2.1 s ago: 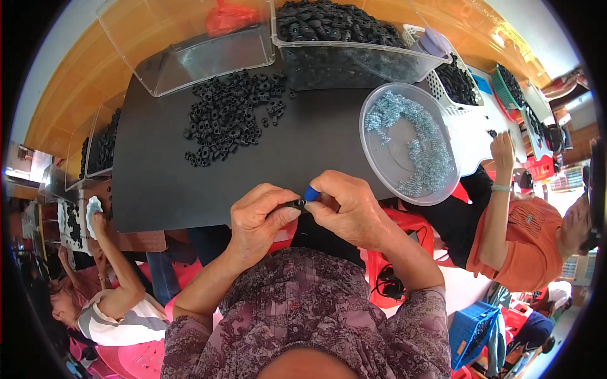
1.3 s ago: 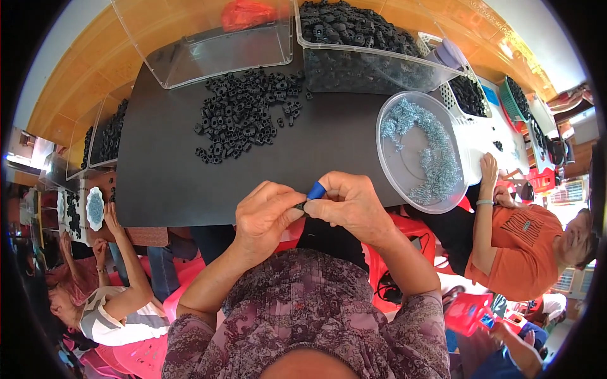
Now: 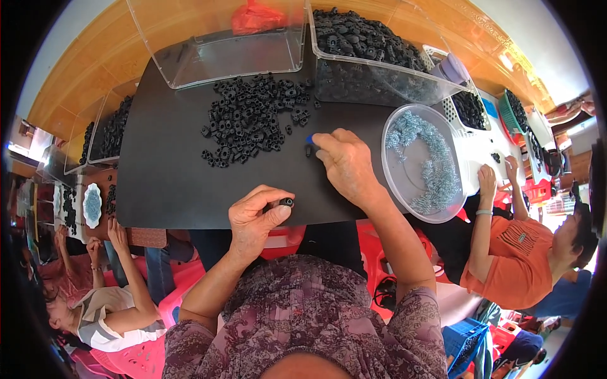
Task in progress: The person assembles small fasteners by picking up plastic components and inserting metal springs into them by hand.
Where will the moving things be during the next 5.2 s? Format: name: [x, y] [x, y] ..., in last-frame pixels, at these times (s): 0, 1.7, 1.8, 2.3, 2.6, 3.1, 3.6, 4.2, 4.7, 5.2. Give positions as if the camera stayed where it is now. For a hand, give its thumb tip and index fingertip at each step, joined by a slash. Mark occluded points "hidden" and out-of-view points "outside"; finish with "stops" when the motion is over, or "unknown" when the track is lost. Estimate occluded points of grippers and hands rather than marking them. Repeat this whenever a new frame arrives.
small black plastic plunger: [308, 150] [305, 203] [304, 204] [297, 199] hidden hidden hidden hidden hidden hidden
small tangle of metal springs: hidden hidden hidden hidden hidden hidden hidden [394, 166] [373, 177] [293, 161]
left hand: [292, 209]/[291, 197] [297, 205]/[301, 195] [300, 207]/[302, 199] [294, 203]/[295, 196] [276, 195]/[278, 188] [277, 205]/[282, 190] [319, 82]/[335, 65] [314, 146]/[322, 121] [369, 187]/[385, 164] [289, 161]/[289, 153]
right hand: [325, 150]/[319, 141] [314, 200]/[316, 198] [312, 201]/[317, 201] [310, 199]/[311, 192] [330, 191]/[336, 177] [339, 197]/[346, 190] [411, 164]/[410, 155] [404, 169]/[407, 164] [382, 184]/[390, 181] [299, 164]/[304, 164]

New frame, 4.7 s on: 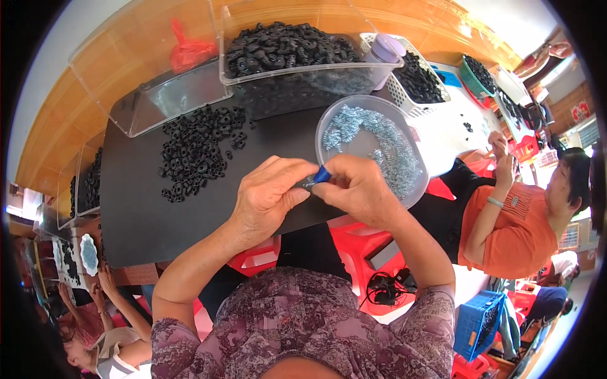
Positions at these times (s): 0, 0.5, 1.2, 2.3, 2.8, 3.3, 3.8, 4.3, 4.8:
small tangle of metal springs: [307, 183] [238, 182] [234, 177] [231, 177] [238, 178] [237, 187] [236, 178] stops
left hand: [304, 194]/[312, 168] [234, 184]/[234, 177] [226, 180]/[230, 168] [222, 161]/[225, 185] [230, 172]/[234, 175] [232, 175]/[234, 185] [240, 184]/[231, 166] [239, 189]/[237, 177] [234, 183]/[235, 178]
right hand: [320, 188]/[330, 183] [244, 185]/[249, 183] [239, 179]/[243, 179] [240, 178]/[243, 173] [242, 176]/[245, 172] [243, 183]/[243, 178] [243, 177]/[246, 175] [247, 181]/[248, 180] [247, 184]/[246, 181]

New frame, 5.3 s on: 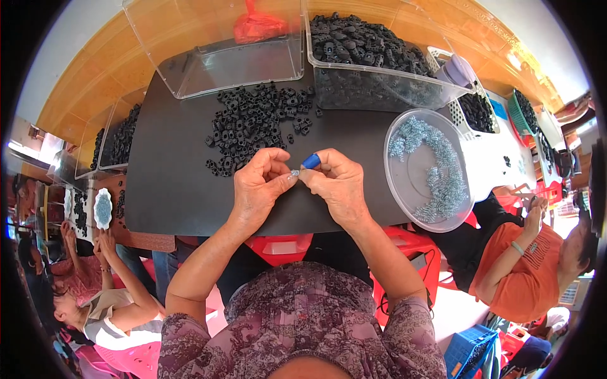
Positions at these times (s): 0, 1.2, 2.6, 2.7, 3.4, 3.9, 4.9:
small tangle of metal springs: [295, 173] [294, 173] [287, 175] [286, 175] [279, 174] [278, 171] [287, 166]
left hand: [293, 176]/[290, 161] [286, 167]/[288, 161] [285, 178]/[282, 159] [286, 178]/[282, 158] [285, 180]/[284, 168] [281, 176]/[278, 170] [280, 173]/[279, 152]
right hand: [302, 173]/[305, 169] [299, 174]/[301, 171] [295, 179]/[296, 175] [294, 180]/[295, 175] [290, 177]/[291, 179] [284, 179]/[286, 178] [297, 169]/[300, 167]

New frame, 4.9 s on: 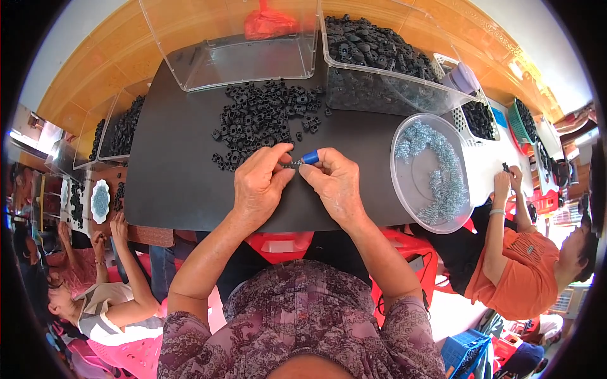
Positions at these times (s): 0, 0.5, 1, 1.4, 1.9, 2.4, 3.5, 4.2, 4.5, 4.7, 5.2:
small tangle of metal springs: [295, 164] [295, 166] [297, 163] [296, 163] [294, 164] [297, 168] [298, 170] [296, 175] [291, 173] [281, 169] hidden
single metal spring: hidden hidden hidden hidden hidden hidden hidden hidden hidden [297, 164] [313, 157]
left hand: [288, 170]/[289, 149] [289, 167]/[289, 155] [292, 166]/[292, 152] [292, 168]/[290, 150] [290, 170]/[289, 150] [295, 177]/[291, 153] [298, 179]/[296, 151] [296, 178]/[293, 148] [294, 176]/[293, 149] [290, 173]/[290, 153] [281, 163]/[289, 143]
right hand: [304, 167]/[307, 165] [301, 171]/[305, 161] [305, 170]/[312, 155] [302, 172]/[310, 158] [304, 172]/[312, 159] [305, 172]/[314, 160] [308, 170]/[311, 161] [308, 171]/[306, 160] [306, 170]/[306, 160] [308, 163]/[307, 155] [321, 156]/[322, 151]

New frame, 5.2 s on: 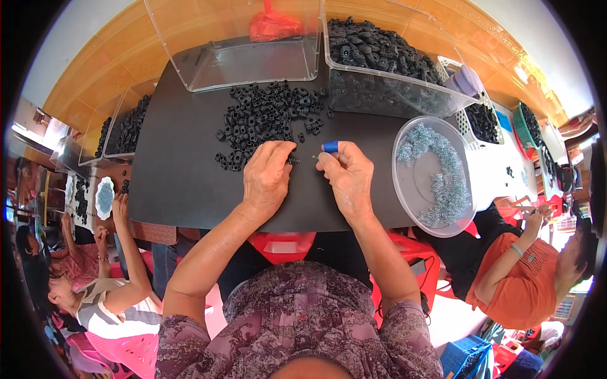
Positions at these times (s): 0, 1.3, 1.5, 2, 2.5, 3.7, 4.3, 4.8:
single metal spring: [315, 158] [322, 155] [322, 156] [310, 171] hidden hidden hidden hidden
black plastic fastener housing: hidden hidden hidden [291, 170] [291, 200] [279, 197] [279, 198] [284, 195]
small black plastic plunger: [302, 137] [302, 137] [302, 137] [302, 137] [302, 137] [302, 137] [295, 161] [286, 193]
left hand: [284, 164]/[292, 143] [306, 115]/[304, 114] [304, 123]/[300, 115] [292, 180]/[293, 164] [294, 205]/[293, 192] [285, 204]/[282, 195] [285, 205]/[282, 196] [291, 204]/[291, 190]
right hand: [323, 157]/[324, 152] [329, 159]/[330, 157] [329, 159]/[331, 156] [319, 173]/[323, 162] [299, 200]/[303, 188] [317, 154]/[321, 147] [310, 159]/[311, 154] [305, 193]/[306, 183]

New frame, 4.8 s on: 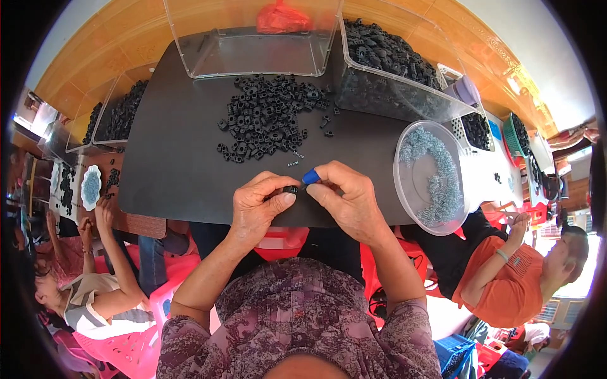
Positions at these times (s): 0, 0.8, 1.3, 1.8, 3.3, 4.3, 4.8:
black plastic fastener housing: [289, 189] [293, 195] [298, 198] [300, 197] hidden hidden hidden
small black plastic plunger: [303, 187] [302, 195] [307, 199] [307, 198] hidden hidden hidden
left hand: [297, 199]/[296, 185] [301, 203]/[301, 190] [304, 205]/[303, 191] [307, 205]/[305, 195] [264, 202]/[267, 192] [364, 39]/[373, 29] [275, 133]/[284, 129]
right hand: [313, 188]/[314, 178] [310, 194]/[311, 189] [314, 196]/[318, 196] [314, 198]/[313, 190] [325, 185]/[321, 177] stops

